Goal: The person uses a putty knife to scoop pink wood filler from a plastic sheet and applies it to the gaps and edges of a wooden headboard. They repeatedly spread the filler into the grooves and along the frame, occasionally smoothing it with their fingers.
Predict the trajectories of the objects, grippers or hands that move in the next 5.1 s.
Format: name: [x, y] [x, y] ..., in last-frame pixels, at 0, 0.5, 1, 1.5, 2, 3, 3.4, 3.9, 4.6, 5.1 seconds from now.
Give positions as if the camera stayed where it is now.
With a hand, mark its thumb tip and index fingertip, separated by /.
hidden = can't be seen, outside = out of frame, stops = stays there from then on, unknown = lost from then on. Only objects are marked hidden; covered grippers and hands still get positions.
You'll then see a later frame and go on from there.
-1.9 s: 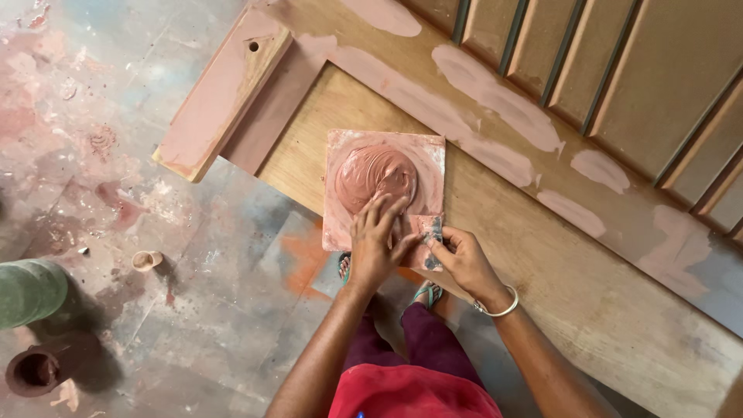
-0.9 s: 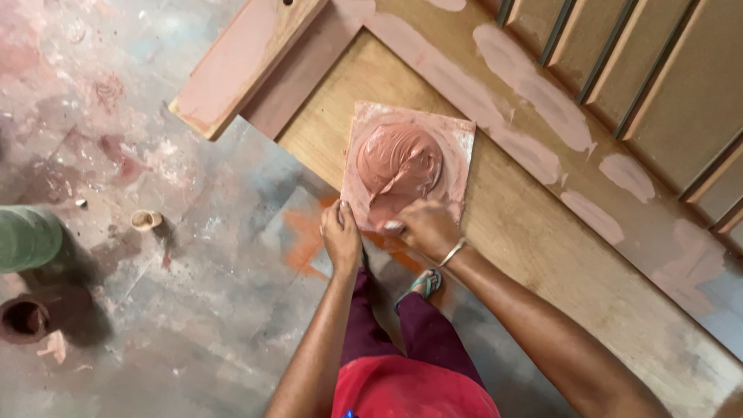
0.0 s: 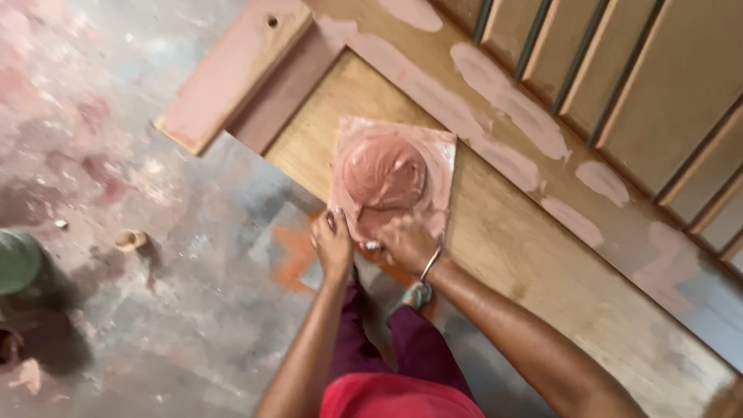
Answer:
small flat metal putty knife: [373, 244] [427, 215] [406, 241] [421, 241] [416, 227] [702, 306] outside outside outside outside
left hand: [343, 210]/[330, 207] [357, 235]/[342, 224] [364, 239]/[369, 238] [371, 226]/[361, 240] [344, 214]/[354, 220] [584, 246]/[587, 249] [733, 244]/outside outside outside outside
right hand: [394, 240]/[389, 234] [425, 231]/[423, 211] [416, 244]/[409, 238] [422, 246]/[420, 234] [409, 263]/[412, 223] [697, 322]/[704, 296] outside outside outside outside

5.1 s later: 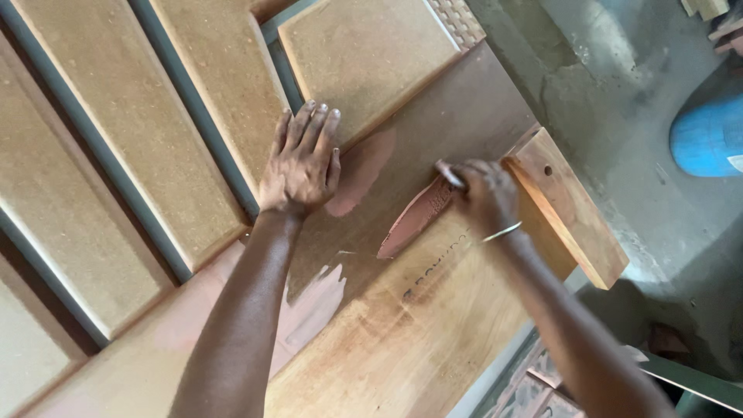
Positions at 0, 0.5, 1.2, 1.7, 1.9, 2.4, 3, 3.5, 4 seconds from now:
small flat metal putty knife: [449, 175] [480, 142] [483, 129] [486, 95] [471, 84] [499, 62] [543, 75] [544, 137] [538, 146]
left hand: [331, 149]/[330, 109] [340, 138]/[329, 101] [415, 66]/[408, 35] [422, 71]/[419, 39] [423, 73]/[418, 40] [420, 81]/[412, 48] [428, 93]/[408, 62] [474, 199]/[459, 178] [459, 226]/[445, 201]
right hand: [451, 178]/[449, 165] [505, 156]/[478, 132] [499, 131]/[481, 113] [500, 102]/[494, 95] [483, 93]/[478, 85] [522, 66]/[498, 51] [559, 76]/[533, 72] [558, 132]/[534, 132] [548, 150]/[530, 140]

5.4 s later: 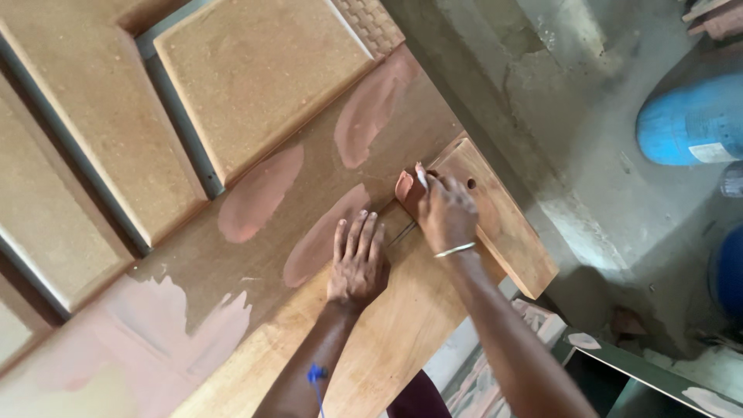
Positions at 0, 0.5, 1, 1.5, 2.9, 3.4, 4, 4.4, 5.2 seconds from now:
small flat metal putty knife: [420, 176] [424, 186] [467, 265] [418, 279] [486, 290] [498, 293] [509, 243] [552, 252] [512, 234]
left hand: [382, 259]/[379, 225] [382, 259]/[379, 226] [380, 267]/[386, 239] [388, 266]/[395, 234] [427, 281]/[437, 250] [427, 280]/[436, 249] [448, 273]/[440, 245] [472, 267]/[452, 254] [485, 287]/[464, 287]
right hand: [427, 192]/[429, 174] [427, 197]/[427, 181] [474, 278]/[468, 255] [425, 295]/[431, 266] [488, 303]/[496, 280] [508, 309]/[506, 285] [521, 253]/[501, 243] [557, 246]/[533, 245] [532, 225]/[512, 238]

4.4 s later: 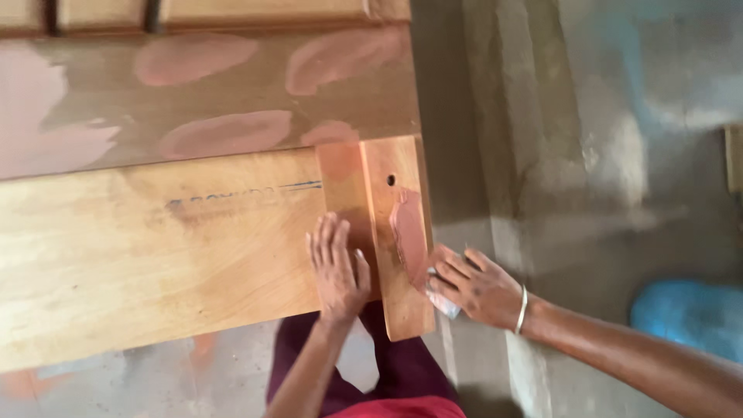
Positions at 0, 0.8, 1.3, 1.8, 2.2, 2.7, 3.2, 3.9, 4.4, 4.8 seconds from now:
small flat metal putty knife: [441, 290] [411, 245] [412, 196] [471, 247] [458, 228] [438, 121] [414, 88] [408, 39] [400, 62] [413, 89]
left hand: [356, 253]/[342, 222] [357, 282]/[336, 266] [356, 293]/[344, 280] [378, 264]/[366, 254] [390, 217]/[377, 206] [383, 131]/[368, 115] [369, 103]/[347, 80] [369, 99]/[343, 74] [375, 93]/[343, 74] [378, 86]/[342, 73]
right hand: [449, 287]/[427, 274] [434, 249]/[409, 248] [428, 204]/[408, 191] [486, 248]/[458, 248] [467, 220]/[448, 223] [445, 117]/[425, 119] [422, 103]/[411, 91] [426, 27]/[404, 21] [416, 55]/[389, 56] [418, 81]/[401, 83]

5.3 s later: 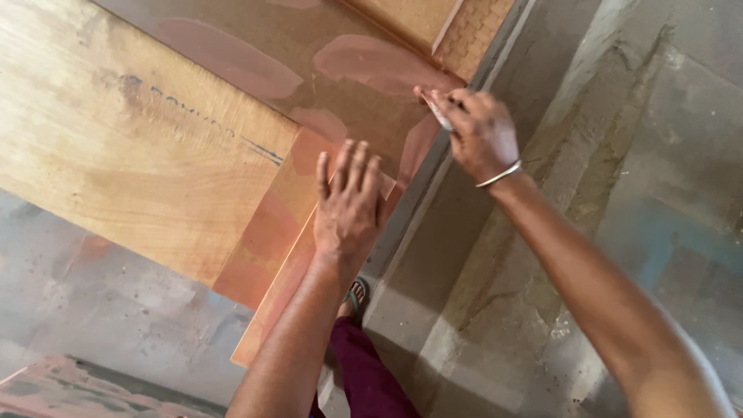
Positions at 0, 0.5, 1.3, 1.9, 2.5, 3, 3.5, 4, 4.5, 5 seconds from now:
small flat metal putty knife: [434, 109] [446, 90] [396, 259] [380, 248] [412, 328] [438, 385] [424, 379] [378, 180] [362, 149] [358, 139]
left hand: [382, 189]/[374, 155] [379, 191]/[375, 154] [320, 203]/[322, 176] [261, 325]/[262, 299] [342, 364]/[365, 359] [406, 392]/[418, 371] [395, 372]/[420, 339] [352, 156]/[379, 151] [346, 120]/[372, 129] [342, 113]/[371, 120]
right hand: [456, 121]/[433, 97] [446, 106]/[444, 88] [400, 260]/[381, 246] [381, 262]/[379, 240] [430, 331]/[416, 325] outside/[509, 402] outside [455, 182]/[469, 167] [463, 152]/[493, 138] [428, 144]/[455, 121]

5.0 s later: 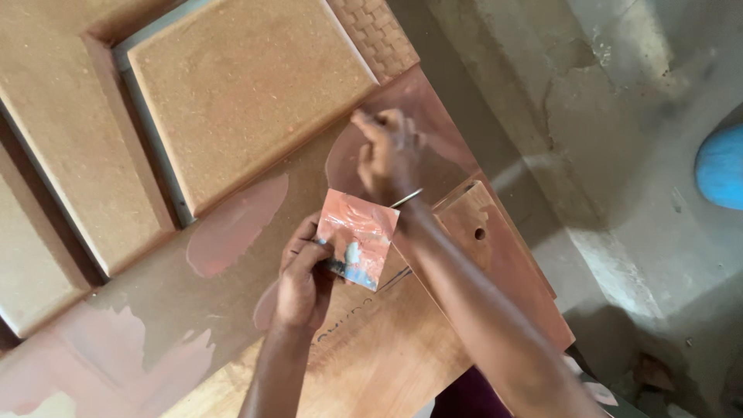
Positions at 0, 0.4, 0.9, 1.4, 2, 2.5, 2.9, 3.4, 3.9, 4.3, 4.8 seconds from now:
small flat metal putty knife: [354, 238] [340, 243] [370, 329] [373, 331] [218, 310] [185, 312] [179, 319] [153, 324] [127, 356] [129, 353] outside
left hand: [325, 246]/[339, 215] [311, 256]/[322, 224] [333, 327]/[353, 286] [345, 331]/[367, 304] [178, 317]/[204, 276] [145, 319]/[177, 277] [142, 325]/[172, 283] [118, 336]/[144, 293] [93, 366]/[119, 318] [96, 369]/[124, 323] [144, 409]/[179, 368]
right hand: [372, 143]/[362, 108] [376, 123]/[385, 86] [423, 330]/[375, 326] [440, 358]/[393, 346] [354, 127]/[341, 104] [299, 172]/[288, 153] [319, 129]/[314, 118] [311, 156]/[302, 128] [249, 212]/[245, 178] [187, 243]/[179, 211] outside

